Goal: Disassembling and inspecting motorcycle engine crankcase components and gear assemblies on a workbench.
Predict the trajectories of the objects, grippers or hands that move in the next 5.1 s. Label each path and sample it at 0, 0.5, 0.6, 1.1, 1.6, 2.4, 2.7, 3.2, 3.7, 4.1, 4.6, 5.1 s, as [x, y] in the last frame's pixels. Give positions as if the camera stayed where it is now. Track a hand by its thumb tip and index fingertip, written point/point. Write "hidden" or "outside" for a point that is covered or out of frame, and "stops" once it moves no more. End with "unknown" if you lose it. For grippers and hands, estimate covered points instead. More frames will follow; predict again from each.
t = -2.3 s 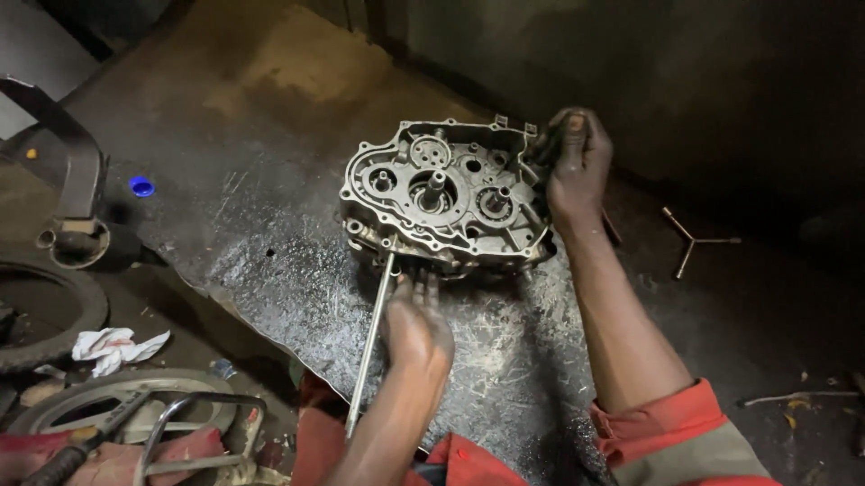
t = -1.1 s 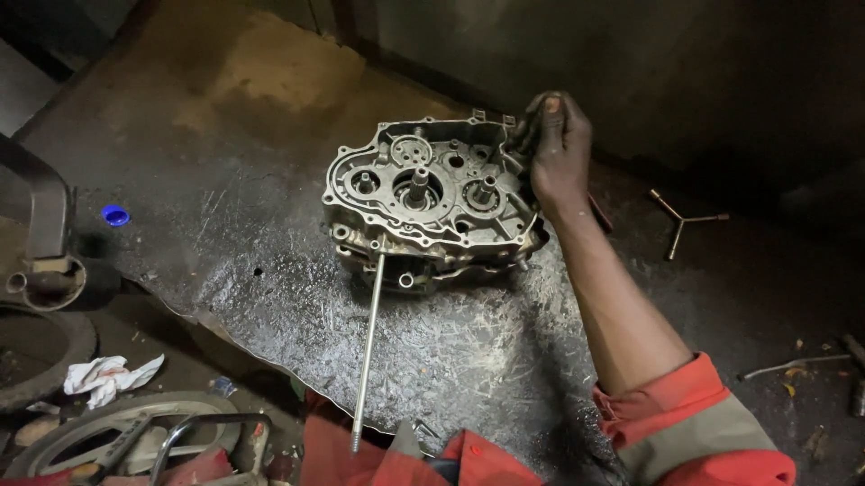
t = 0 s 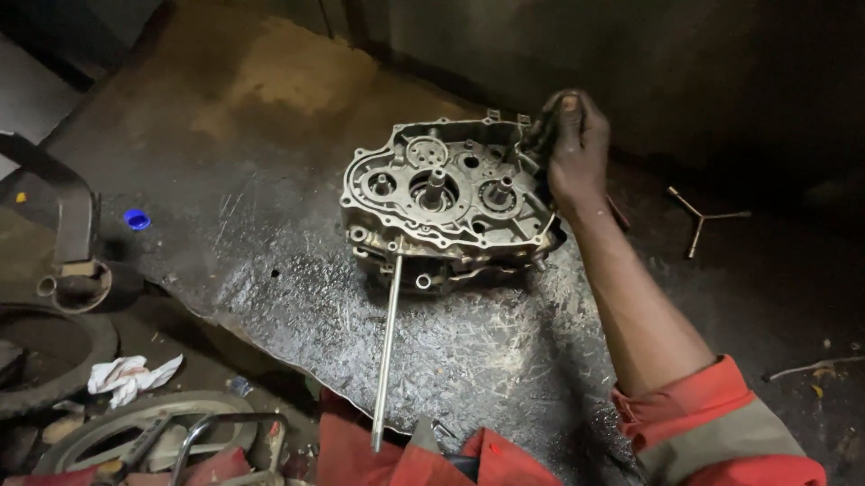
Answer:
left hand: [680, 405]/[712, 395] outside outside/[745, 474] [362, 153]/[355, 159] [367, 180]/[365, 179] [361, 175]/[359, 171] [426, 257]/[363, 172] [412, 289]/[399, 194] [378, 158]/[364, 176] [387, 156]/[368, 182] [384, 166]/[360, 185] [380, 158]/[364, 190]
right hand: [567, 93]/[547, 114] [572, 94]/[550, 112] [568, 92]/[544, 112] [568, 92]/[544, 111] [551, 102]/[525, 126] [556, 104]/[532, 124] [555, 104]/[527, 126] [559, 104]/[530, 126] [552, 104]/[527, 123] [565, 114]/[535, 130] [569, 120]/[538, 137] [558, 111]/[533, 128]

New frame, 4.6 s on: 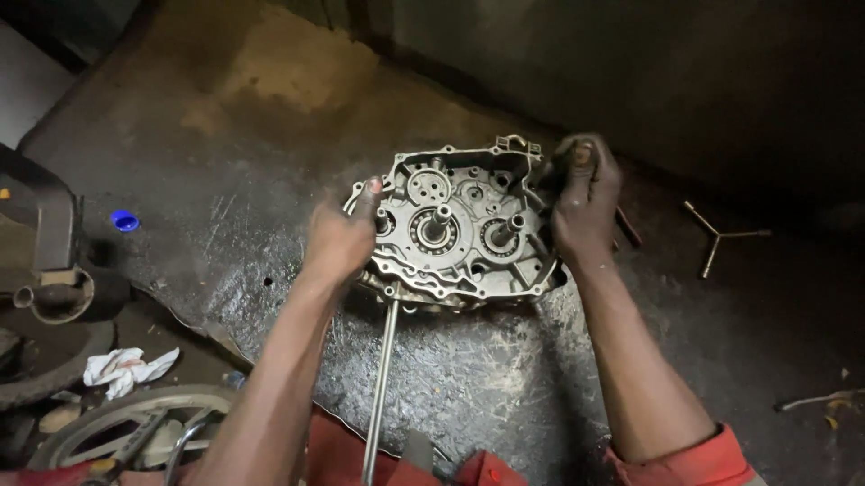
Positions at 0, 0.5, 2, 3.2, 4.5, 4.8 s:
left hand: [380, 185]/[354, 200] [376, 175]/[359, 205] [399, 183]/[371, 190] [403, 186]/[372, 190] [399, 184]/[372, 187] [399, 181]/[374, 185]
right hand: [581, 140]/[546, 156] [569, 129]/[541, 146] [528, 148]/[529, 141] [532, 147]/[532, 129] stops

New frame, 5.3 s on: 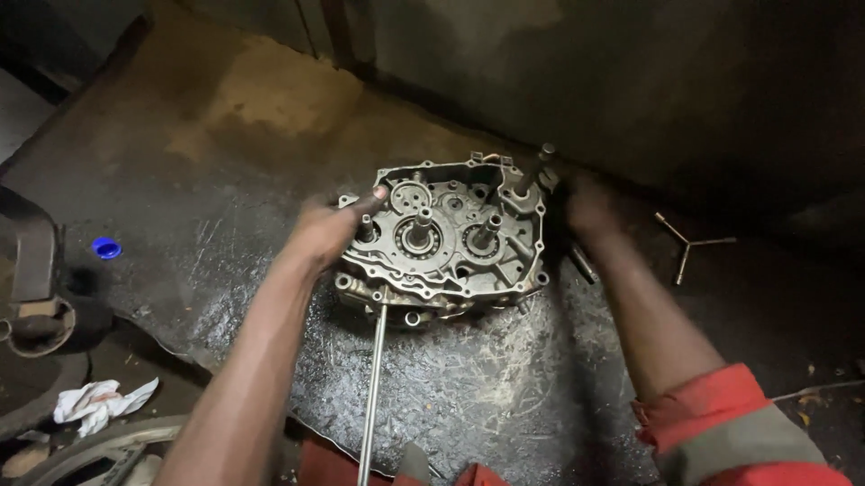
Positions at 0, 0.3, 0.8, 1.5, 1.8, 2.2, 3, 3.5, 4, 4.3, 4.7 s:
L-shaped socket wrench: [578, 257] [572, 264] [606, 161] [572, 213] [571, 215] [565, 219] [592, 102] [426, 138] [419, 190] [425, 133] [429, 170]
left hand: [389, 201]/[356, 207] [389, 199]/[355, 206] [389, 199]/[355, 206] [391, 198]/[360, 205] [394, 203]/[364, 204] [390, 209]/[366, 205] [369, 214]/[345, 193] [363, 253]/[341, 256] [370, 251]/[348, 259] stops
right hand: [567, 196]/[567, 187] [557, 205]/[559, 205] [604, 153]/[592, 205] [577, 213]/[585, 236] [570, 209]/[590, 237] [568, 218]/[602, 257] [595, 103]/[577, 146] [439, 155]/[406, 130] [429, 171]/[399, 152] [436, 163]/[412, 145] [432, 179]/[425, 187]

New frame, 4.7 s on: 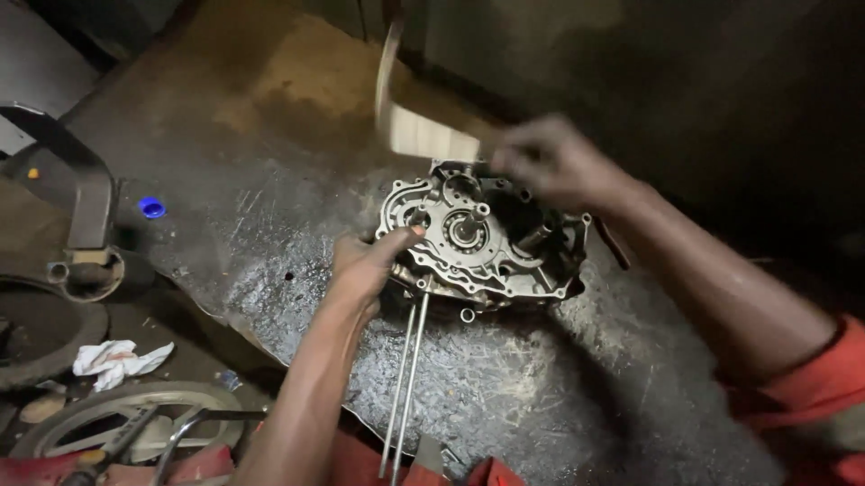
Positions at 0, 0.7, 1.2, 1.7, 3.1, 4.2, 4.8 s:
L-shaped socket wrench: [487, 153] [513, 127] [491, 169] [516, 167] [489, 246] [473, 281] [466, 277]
left hand: [415, 229]/[395, 237] [426, 225]/[375, 226] [406, 226]/[386, 236] [393, 210]/[375, 206] [404, 181]/[402, 182] [399, 179]/[385, 201] [400, 173]/[368, 201]
right hand: [488, 162]/[480, 169] [514, 133]/[497, 108] [503, 173]/[494, 178] [522, 176]/[501, 144] [496, 285]/[491, 217] [474, 306]/[456, 260] [481, 314]/[459, 279]

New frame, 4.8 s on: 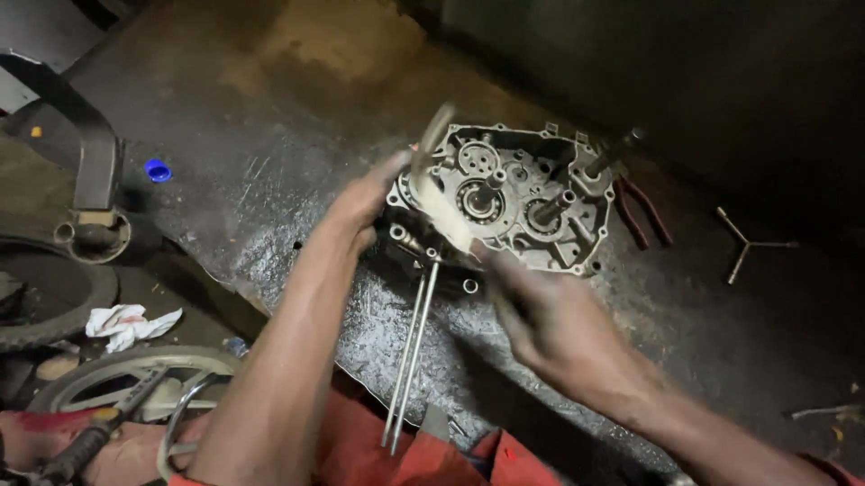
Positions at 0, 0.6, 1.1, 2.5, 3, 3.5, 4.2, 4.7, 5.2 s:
L-shaped socket wrench: [484, 257] [476, 258] [510, 237] [632, 235] [643, 238] [626, 238] [674, 214] [678, 220] [651, 222]
left hand: [417, 145]/[381, 175] [424, 148]/[389, 172] [423, 149]/[382, 178] [435, 146]/[434, 170] [410, 157]/[414, 186] [431, 154]/[439, 172] [422, 154]/[393, 167] [409, 158]/[402, 175] [426, 157]/[403, 165]
right hand: [498, 295]/[475, 258] [484, 298]/[468, 263] [506, 278]/[512, 258] [634, 254]/[623, 219] [646, 255]/[638, 216] [630, 258]/[623, 222] [682, 230]/[686, 188] [682, 239]/[684, 202] [660, 250]/[657, 211]

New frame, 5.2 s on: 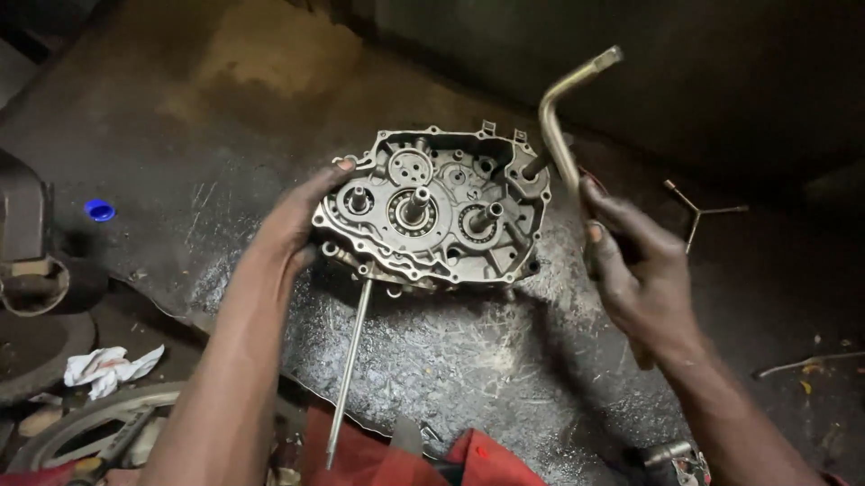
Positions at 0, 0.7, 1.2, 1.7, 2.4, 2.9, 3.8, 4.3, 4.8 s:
L-shaped socket wrench: [582, 205] [550, 243] [501, 290] [494, 297] [513, 245] [492, 280] [468, 246] [474, 250] [519, 208]
left hand: [355, 165]/[342, 174] [359, 161]/[370, 174] [355, 160]/[337, 165] [352, 159]/[336, 165] [360, 156]/[340, 160] [358, 156]/[332, 158] [356, 150]/[336, 161] [359, 151]/[372, 171] [356, 153]/[335, 159]
right hand: [594, 231]/[587, 194] [549, 251]/[537, 223] [499, 314]/[493, 248] [498, 322]/[488, 266] [513, 277]/[510, 214] [492, 298]/[485, 247] [475, 278]/[462, 224] [476, 292]/[461, 234] [521, 238]/[521, 187]

